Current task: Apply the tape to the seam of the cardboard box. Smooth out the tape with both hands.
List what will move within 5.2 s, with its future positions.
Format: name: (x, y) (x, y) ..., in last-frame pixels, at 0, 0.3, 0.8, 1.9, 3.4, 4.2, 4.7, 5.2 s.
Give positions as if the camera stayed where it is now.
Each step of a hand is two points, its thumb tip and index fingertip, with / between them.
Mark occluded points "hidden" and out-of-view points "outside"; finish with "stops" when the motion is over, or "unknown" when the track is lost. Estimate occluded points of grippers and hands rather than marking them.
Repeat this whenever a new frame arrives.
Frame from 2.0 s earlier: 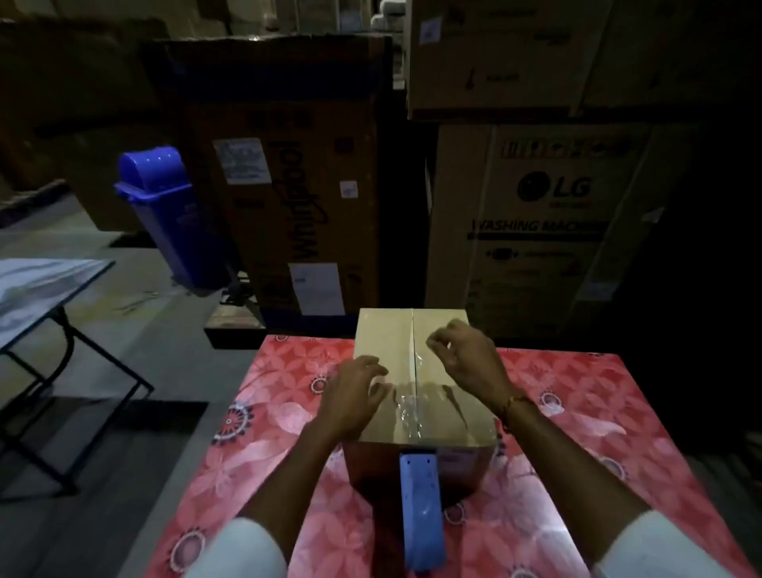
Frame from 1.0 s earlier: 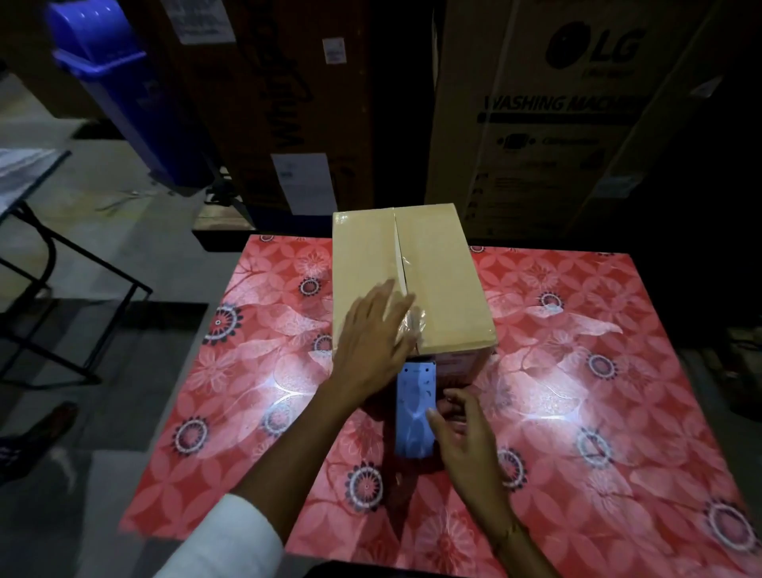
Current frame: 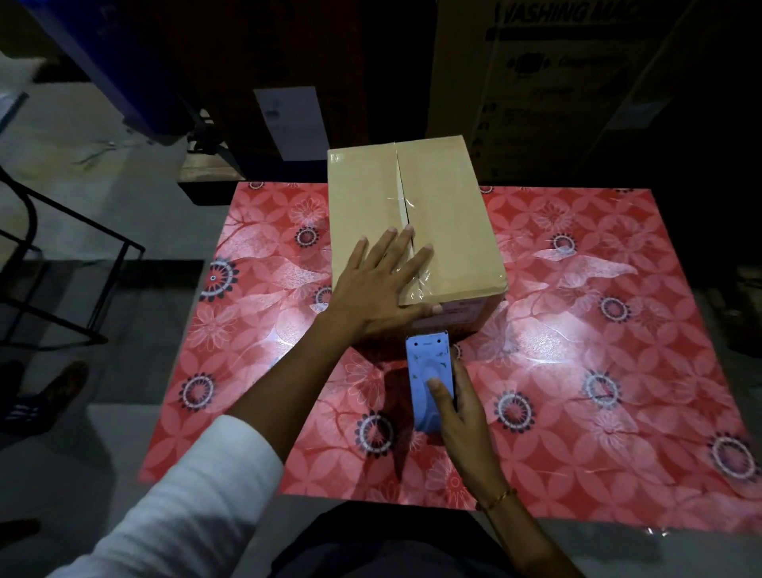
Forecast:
blue tape dispenser with clear tape roll: (430, 380) (430, 388) (431, 382) (428, 394) (478, 375) (469, 305) (454, 290) (439, 276)
left hand: (437, 304)/(427, 243) (436, 296)/(426, 243) (429, 331)/(426, 246) (420, 332)/(426, 245) (401, 327)/(422, 249) (416, 281)/(412, 256) (443, 222)/(440, 202) (425, 213)/(434, 211)
right hand: (433, 379)/(439, 349) (432, 387)/(437, 360) (433, 369)/(427, 356) (421, 352)/(429, 389) (506, 346)/(475, 352) (501, 267)/(474, 284) unknown

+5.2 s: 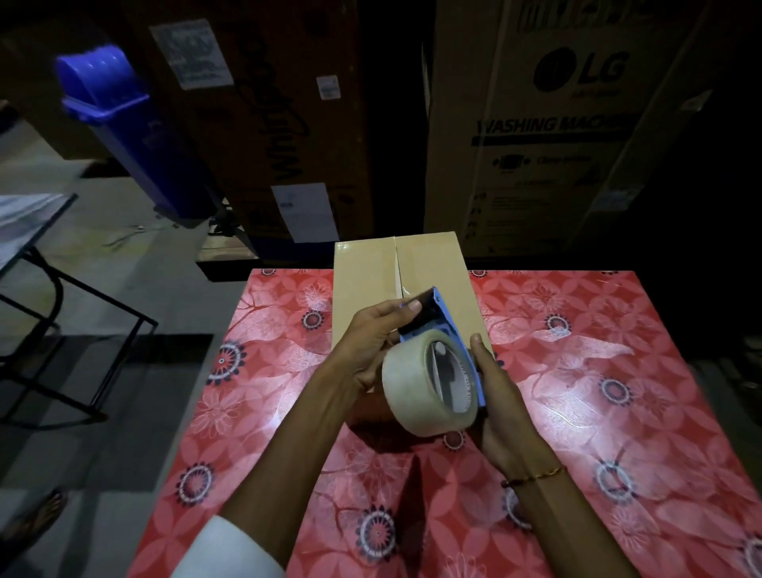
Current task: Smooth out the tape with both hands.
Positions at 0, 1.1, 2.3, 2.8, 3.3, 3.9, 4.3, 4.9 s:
blue tape dispenser with clear tape roll: (435, 367) (428, 369) (430, 361) (424, 351) (427, 349) (436, 348) stops
left hand: (418, 310)/(427, 307) (429, 319)/(426, 316) (429, 323)/(424, 308) (407, 286)/(407, 289) (422, 300)/(418, 287) (412, 291)/(415, 298) stops
right hand: (468, 336)/(431, 340) (432, 288)/(430, 294) (420, 291)/(425, 296) (427, 285)/(428, 289) (422, 280)/(424, 282) (417, 275)/(424, 286) (428, 286)/(427, 280) (431, 285)/(427, 287)

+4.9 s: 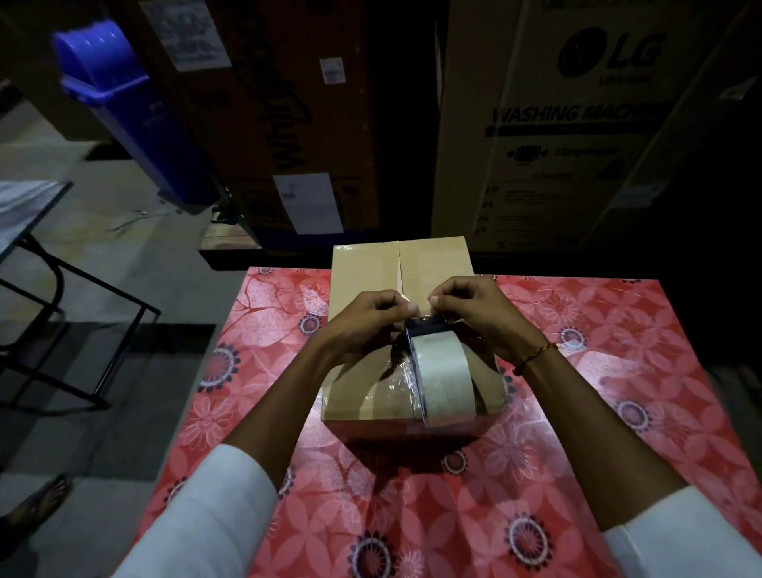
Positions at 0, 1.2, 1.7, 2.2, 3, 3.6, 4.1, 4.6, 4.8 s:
right hand: (435, 301)/(431, 303) (434, 300)/(431, 296) (440, 301)/(433, 299) (442, 288)/(437, 287) (412, 299)/(416, 310) (416, 308)/(419, 312) (414, 308)/(419, 314) (413, 302)/(418, 312) (425, 284)/(420, 303)

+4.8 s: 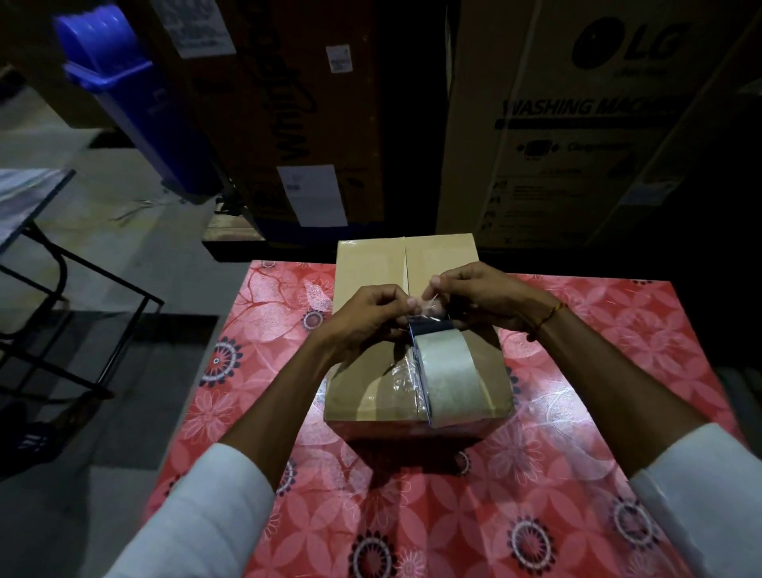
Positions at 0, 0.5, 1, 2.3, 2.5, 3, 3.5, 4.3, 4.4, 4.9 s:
blue tape dispenser with clear tape roll: (448, 369) (444, 367) (444, 367) (447, 363) (445, 363) (443, 359) (442, 384) (465, 402) (467, 406) (470, 420)
left hand: (416, 303)/(412, 313) (426, 303)/(424, 312) (429, 302)/(429, 313) (421, 299)/(423, 311) (418, 299)/(422, 309) (407, 295)/(414, 305) (421, 301)/(420, 311) (422, 285)/(431, 308) (424, 301)/(431, 319) (380, 299)/(396, 311)
right hand: (433, 283)/(426, 302) (436, 301)/(433, 307) (430, 300)/(430, 310) (435, 292)/(432, 304) (444, 278)/(429, 297) (451, 307)/(424, 309) (452, 332)/(425, 323) (466, 357)/(435, 350) (470, 356)/(449, 351) (479, 366)/(454, 369)

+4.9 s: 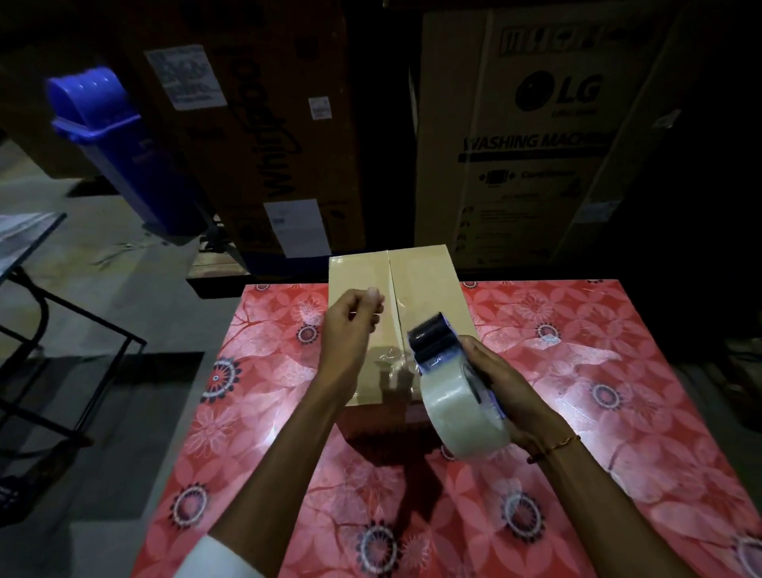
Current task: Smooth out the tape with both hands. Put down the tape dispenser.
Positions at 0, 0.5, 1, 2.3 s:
blue tape dispenser with clear tape roll: (456, 389) (498, 424) (589, 472) (603, 446)
left hand: (374, 290)/(387, 301) (497, 367)/(501, 354) (595, 439)/(577, 411) (580, 424)/(567, 415)
right hand: (459, 339)/(440, 350) (523, 383)/(499, 383) (605, 431)/(589, 440) (624, 413)/(617, 412)

